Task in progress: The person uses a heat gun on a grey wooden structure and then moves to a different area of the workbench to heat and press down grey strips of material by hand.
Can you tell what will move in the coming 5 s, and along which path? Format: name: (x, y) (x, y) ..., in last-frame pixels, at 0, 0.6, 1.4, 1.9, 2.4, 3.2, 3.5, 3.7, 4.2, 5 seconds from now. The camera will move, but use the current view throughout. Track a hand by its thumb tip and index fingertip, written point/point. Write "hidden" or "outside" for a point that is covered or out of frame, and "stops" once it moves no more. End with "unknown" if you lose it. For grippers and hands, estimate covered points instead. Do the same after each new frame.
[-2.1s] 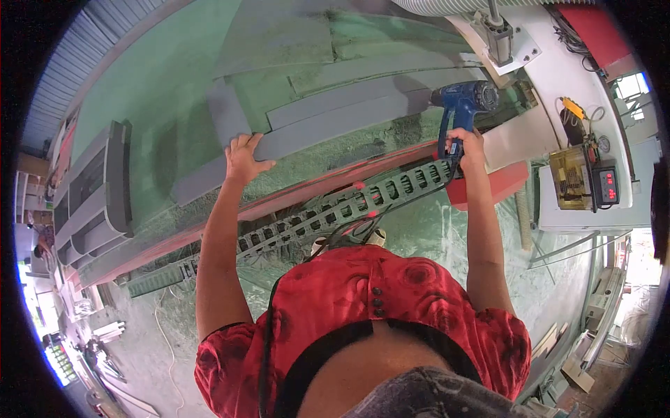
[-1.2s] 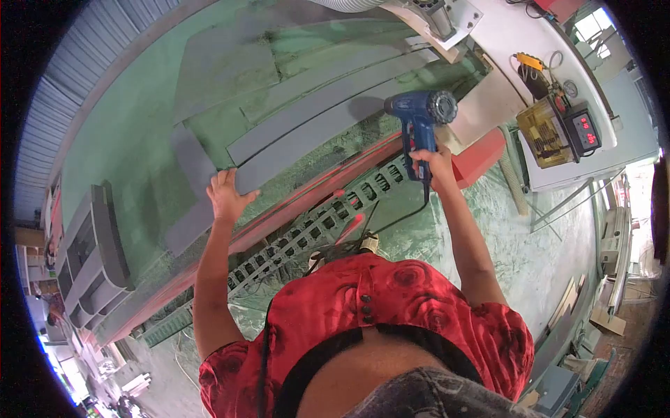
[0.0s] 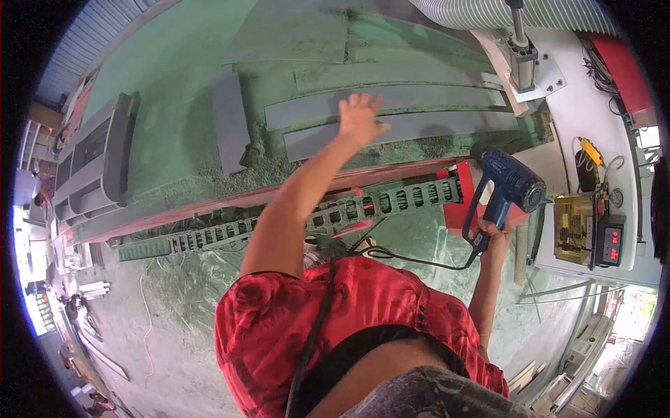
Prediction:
blue heat gun: (507, 186) (488, 184) (385, 134) (264, 137) (263, 137) (268, 137) (315, 126) (342, 125) (350, 129) (338, 134)
long grey strip: (389, 98) (380, 98) (333, 93) (389, 92) (382, 92) (379, 92) (305, 98) (320, 98) (323, 98) (320, 106)
left hand: (384, 128)/(375, 99) (272, 135)/(269, 103) (234, 135)/(228, 98) (223, 138)/(217, 104) (223, 138)/(218, 104) (223, 139)/(219, 106) (226, 139)/(221, 106) (225, 138)/(220, 107) (225, 140)/(220, 110) (222, 148)/(218, 119)
right hand: (483, 223)/(487, 216) (466, 224)/(468, 220) (370, 207)/(383, 186) (276, 211)/(283, 180) (275, 210)/(280, 183) (277, 208)/(283, 179) (309, 197)/(319, 170) (331, 190)/(343, 171) (339, 190)/(352, 173) (330, 197)/(342, 177)

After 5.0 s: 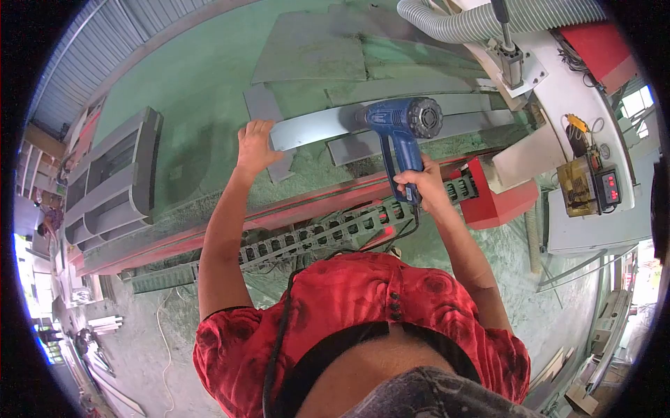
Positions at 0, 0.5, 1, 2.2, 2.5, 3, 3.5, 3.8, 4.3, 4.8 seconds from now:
blue heat gun: (399, 126) (369, 139) (360, 136) (438, 119) (421, 121) (405, 125) (391, 128) (406, 124) (433, 123) (420, 126)
long grey strip: (352, 118) (331, 130) (321, 134) (364, 113) (350, 115) (330, 119) (313, 127) (312, 126) (314, 128) (316, 136)
left hand: (276, 152)/(273, 123) (257, 168)/(251, 140) (252, 173)/(246, 144) (300, 142)/(300, 110) (288, 143)/(290, 112) (267, 147)/(270, 116) (252, 156)/(254, 126) (249, 158)/(250, 126) (250, 162)/(250, 129) (250, 174)/(249, 144)
right hand: (399, 177)/(403, 162) (374, 190)/(378, 174) (366, 186)/(368, 171) (430, 165)/(435, 153) (415, 169)/(420, 156) (402, 177)/(407, 162) (392, 181)/(394, 165) (401, 173)/(405, 159) (423, 163)/(430, 154) (414, 165)/(420, 157)

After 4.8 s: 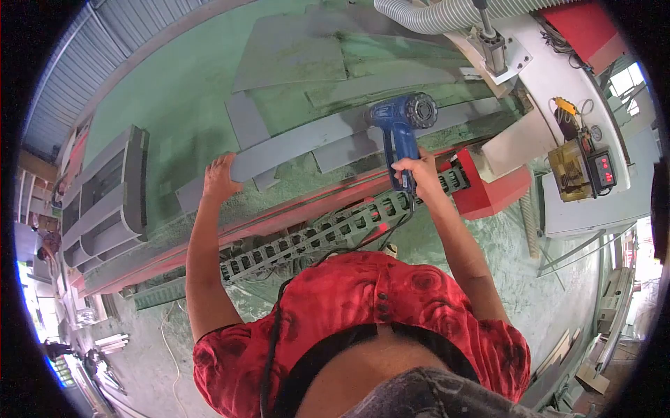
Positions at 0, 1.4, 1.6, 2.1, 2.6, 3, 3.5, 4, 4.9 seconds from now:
blue heat gun: (401, 122) (388, 119) (391, 118) (424, 102) (434, 94) (433, 92) (430, 95) (430, 97) (438, 103)
long grey strip: (298, 141) (305, 139) (297, 140) (284, 124) (278, 125) (274, 127) (272, 129) (275, 130) (281, 131)
left hand: (236, 185)/(232, 155) (298, 159)/(292, 128) (293, 160)/(285, 129) (263, 155)/(255, 123) (254, 157)/(246, 125) (252, 158)/(242, 125) (252, 160)/(242, 128) (253, 162)/(243, 130) (262, 159)/(254, 128)
right hand: (397, 163)/(403, 154) (384, 162)/(390, 152) (387, 163)/(391, 151) (414, 146)/(420, 137) (423, 135)/(431, 129) (421, 136)/(428, 129) (418, 140)/(426, 132) (417, 143)/(426, 134) (425, 146)/(432, 138)

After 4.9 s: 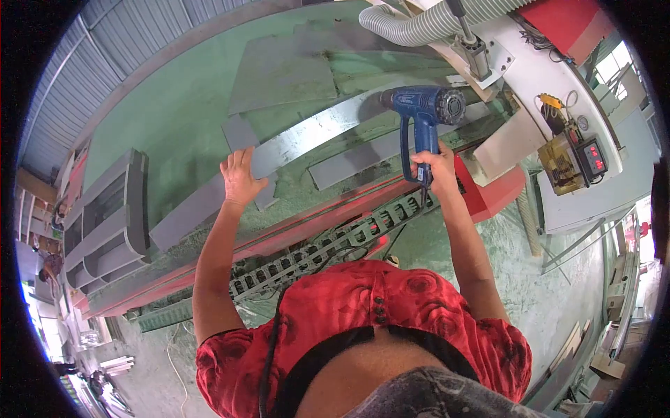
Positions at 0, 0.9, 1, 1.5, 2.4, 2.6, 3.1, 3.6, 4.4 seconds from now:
blue heat gun: (424, 113) (508, 168) (510, 170) (509, 169) (496, 170) (499, 175) (493, 175) (424, 138) (297, 143)
long grey strip: (277, 152) (371, 120) (380, 117) (397, 113) (389, 119) stops
long grey strip: (375, 95) (375, 95) (375, 95) (375, 95) (371, 98) (374, 98) (360, 89) (336, 102) (355, 101)
left hand: (261, 179)/(252, 149) (367, 137)/(358, 113) (374, 135)/(364, 113) (400, 128)/(390, 108) (320, 127)/(308, 104) (318, 127)/(306, 104) (282, 123)/(279, 102) (249, 147)/(236, 118) (255, 160)/(237, 123)
right hand: (415, 156)/(422, 147) (499, 203)/(500, 195) (500, 206)/(502, 197) (502, 205)/(503, 198) (492, 207)/(492, 199) (491, 213)/(492, 206) (484, 214)/(486, 203) (421, 185)/(424, 174) (319, 201)/(315, 179)

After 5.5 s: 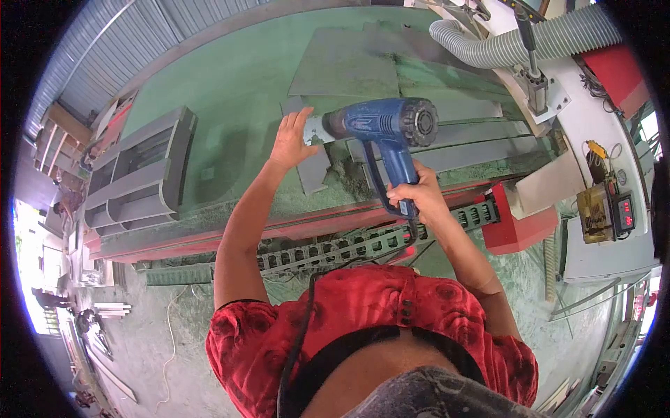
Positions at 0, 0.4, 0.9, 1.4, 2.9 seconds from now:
blue heat gun: (387, 133) (410, 135) (403, 141) (401, 143) (428, 138)
long grey strip: (438, 109) (388, 118) (385, 122) (382, 123) (377, 125)
left hand: (315, 146)/(311, 108) (314, 150)/(311, 117) (307, 156)/(305, 125) (304, 157)/(303, 125) (301, 160)/(300, 130)
right hand: (392, 191)/(393, 171) (407, 190)/(412, 174) (403, 194)/(406, 177) (401, 195)/(404, 179) (420, 184)/(425, 172)

